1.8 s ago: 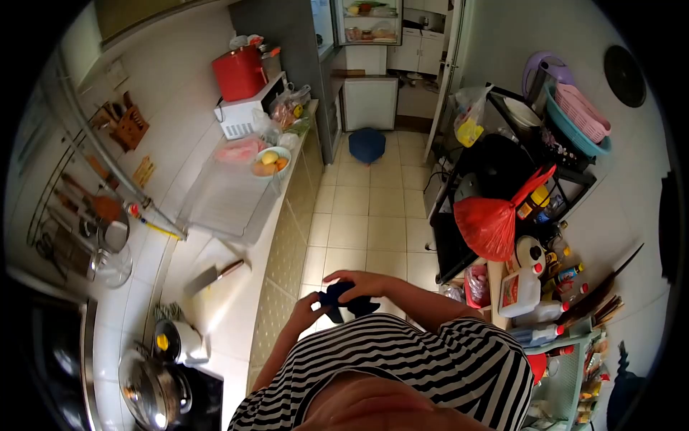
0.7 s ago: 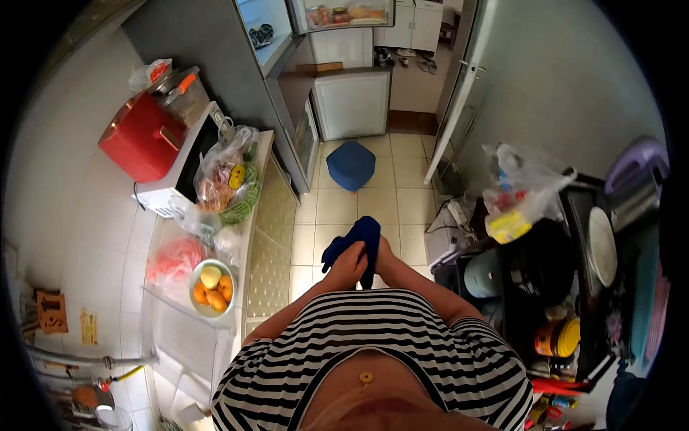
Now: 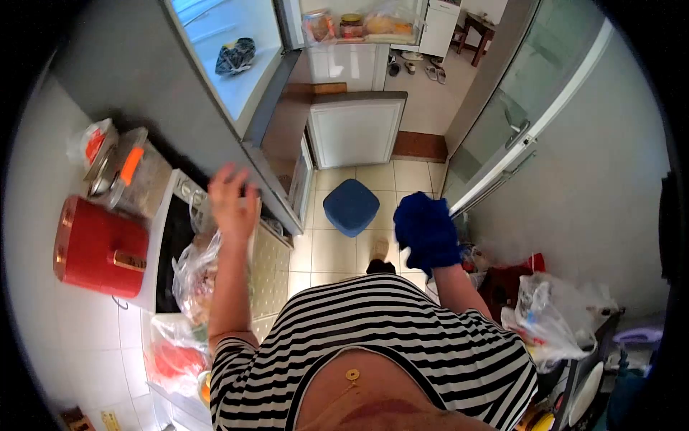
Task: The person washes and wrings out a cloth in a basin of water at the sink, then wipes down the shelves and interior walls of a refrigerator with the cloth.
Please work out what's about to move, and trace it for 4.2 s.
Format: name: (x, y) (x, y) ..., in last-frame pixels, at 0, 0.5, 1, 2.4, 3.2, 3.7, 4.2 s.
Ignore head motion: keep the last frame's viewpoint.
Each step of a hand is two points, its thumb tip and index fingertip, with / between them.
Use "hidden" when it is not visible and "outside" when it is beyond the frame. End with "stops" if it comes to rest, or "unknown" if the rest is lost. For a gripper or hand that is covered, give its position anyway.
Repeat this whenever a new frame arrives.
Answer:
dark blue cloth: (426, 230) (408, 144) (407, 124) (268, 13) (256, 14) (267, 14) outside
left hand: (248, 185)/(245, 169) (220, 39)/(187, 29) (198, 50)/(191, 32) (185, 73)/(176, 56) (187, 73)/(178, 55) outside outside
right hand: (406, 221)/(412, 215) (399, 128)/(388, 136) (395, 129)/(389, 124) (255, 6)/(242, 23) (240, 21)/(227, 19) (247, 11)/(235, 22) outside

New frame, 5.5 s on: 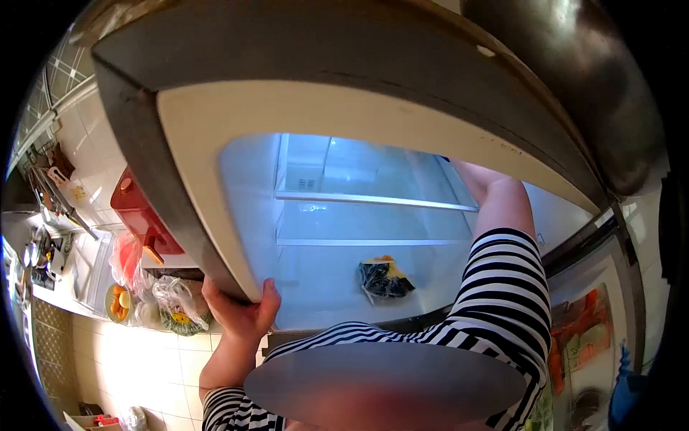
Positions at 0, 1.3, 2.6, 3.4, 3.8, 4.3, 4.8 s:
dark blue cloth: hidden hidden hidden (361, 190) (313, 102) (334, 224) (273, 148)
left hand: (269, 280)/(216, 260) (265, 280)/(212, 259) (251, 278)/(198, 263) (256, 282)/(208, 263) (267, 280)/(213, 263) (263, 273)/(211, 254) (268, 275)/(214, 253)

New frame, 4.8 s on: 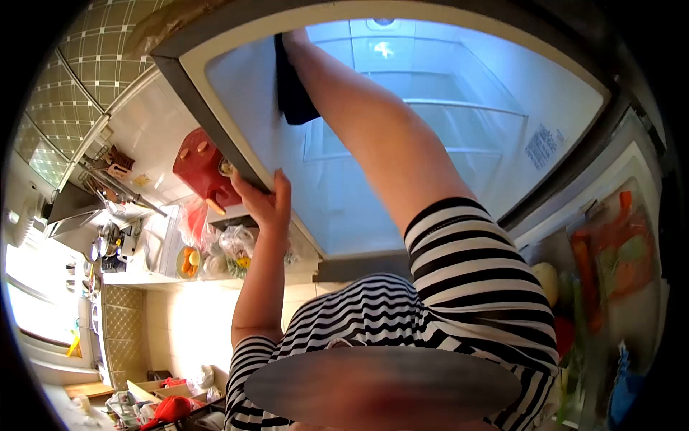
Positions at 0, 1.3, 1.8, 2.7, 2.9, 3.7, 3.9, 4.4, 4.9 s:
dark blue cloth: (292, 92) (389, 137) (301, 122) (311, 179) (319, 146) (355, 106) (419, 50) (474, 63) (477, 47)
left hand: (281, 169)/(241, 159) (300, 182)/(250, 161) (278, 154)/(225, 147) (277, 156)/(222, 151) (277, 156)/(222, 150) (277, 156)/(226, 152) (277, 157)/(229, 153) (275, 164)/(229, 165) (277, 161)/(229, 159)
right hand: (282, 21)/(281, 23) (405, 62)/(395, 58) (293, 80)/(288, 73) (302, 139)/(287, 129) (327, 106)/(313, 85) (335, 72)/(325, 65) (378, 55)/(376, 54) (440, 33)/(439, 25) (479, 32)/(486, 23)

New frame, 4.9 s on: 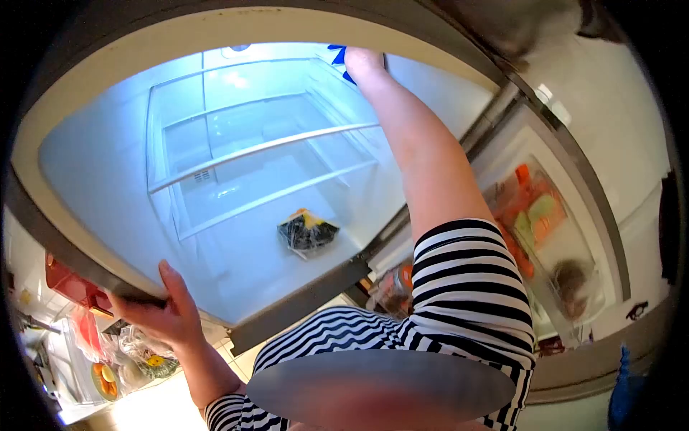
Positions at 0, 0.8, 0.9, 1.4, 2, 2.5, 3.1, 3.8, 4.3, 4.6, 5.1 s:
dark blue cloth: (341, 60) (437, 101) (414, 112) (378, 156) (311, 283) (353, 296) (357, 293) (353, 294) stops
left hand: (160, 261)/(106, 278) (165, 255)/(106, 267) (166, 255)/(105, 268) (166, 253)/(106, 269) (210, 279)/(151, 313) (442, 135)/(434, 124) (443, 130)/(438, 128) (432, 144)/(433, 126) (433, 148)/(436, 131) (432, 149)/(437, 131) (434, 155)/(442, 133)
right hand: (345, 44)/(353, 34) (448, 108)/(459, 91) (427, 116)/(438, 98) (392, 148)/(394, 123) (318, 264)/(306, 250) (361, 292)/(347, 279) (363, 290)/(351, 277) (359, 291)/(346, 278) stops

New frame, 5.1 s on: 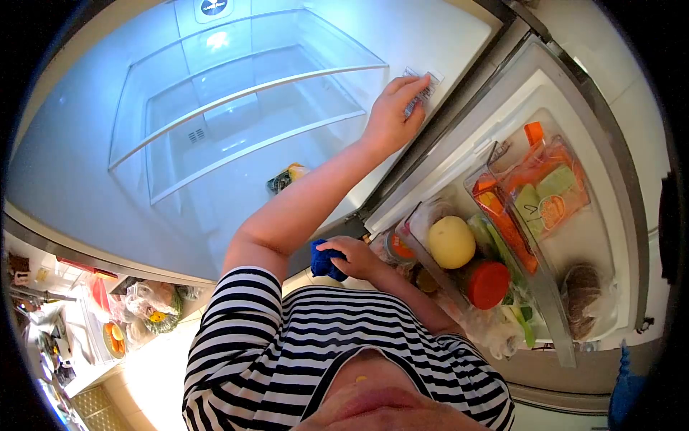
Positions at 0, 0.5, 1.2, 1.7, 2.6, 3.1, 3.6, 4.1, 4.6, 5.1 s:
dark blue cloth: (326, 261) (325, 266) (321, 252) (251, 199) (252, 31) (123, 107) (129, 77) (134, 58) (115, 152) (220, 98)
left hand: (420, 102)/(428, 76) (433, 84)/(422, 76) (358, 214)/(353, 159) (231, 208)/(219, 167) (105, 242)/(57, 259) (121, 235)/(71, 252) (125, 238)/(79, 249) (125, 235)/(79, 245) (118, 231)/(75, 243) (136, 252)/(85, 282)
right hand: (334, 258)/(322, 244) (332, 258)/(321, 246) (331, 232)/(325, 224) (257, 222)/(261, 168) (270, 40)/(253, 38) (148, 100)/(126, 102) outside (137, 64)/(135, 62) (137, 154)/(119, 153) (249, 108)/(237, 90)

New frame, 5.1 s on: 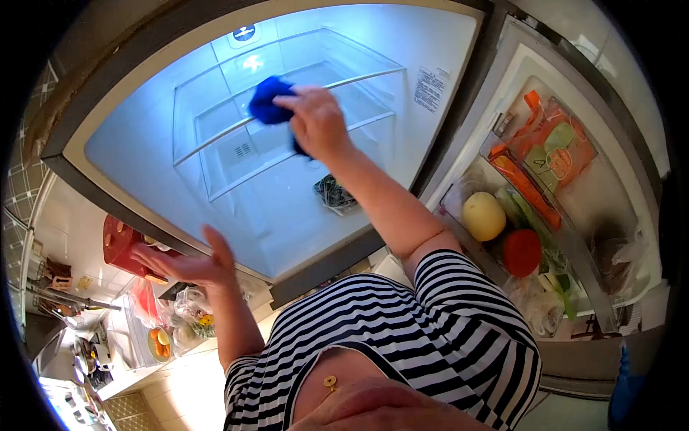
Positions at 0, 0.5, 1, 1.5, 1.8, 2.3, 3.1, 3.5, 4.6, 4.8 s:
dark blue cloth: (273, 103) (350, 162) (367, 163) (368, 121) (369, 118) (366, 88) (347, 111) (341, 113) (197, 169) (202, 159)
clear glass fridge shelf with white trim: (271, 71) (272, 72) (274, 72) (278, 72) (279, 69) (276, 69) (263, 82) (263, 86) (252, 86) (252, 84)
left hand: (206, 222)/(156, 239) (289, 87)/(283, 84) (299, 90)/(283, 76) (300, 90)/(286, 76) (299, 90)/(285, 77) (297, 91)/(285, 77) (248, 108)/(224, 103) (239, 123)/(211, 122) (221, 122)/(219, 116) (222, 125)/(221, 111)
right hand: (297, 110)/(286, 97) (366, 150)/(355, 151) (386, 146)/(371, 146) (398, 91)/(383, 88) (395, 89)/(382, 83) (396, 70)/(387, 67) (364, 77)/(349, 77) (356, 72)/(337, 74) (201, 140)/(185, 138) (213, 140)/(208, 137)

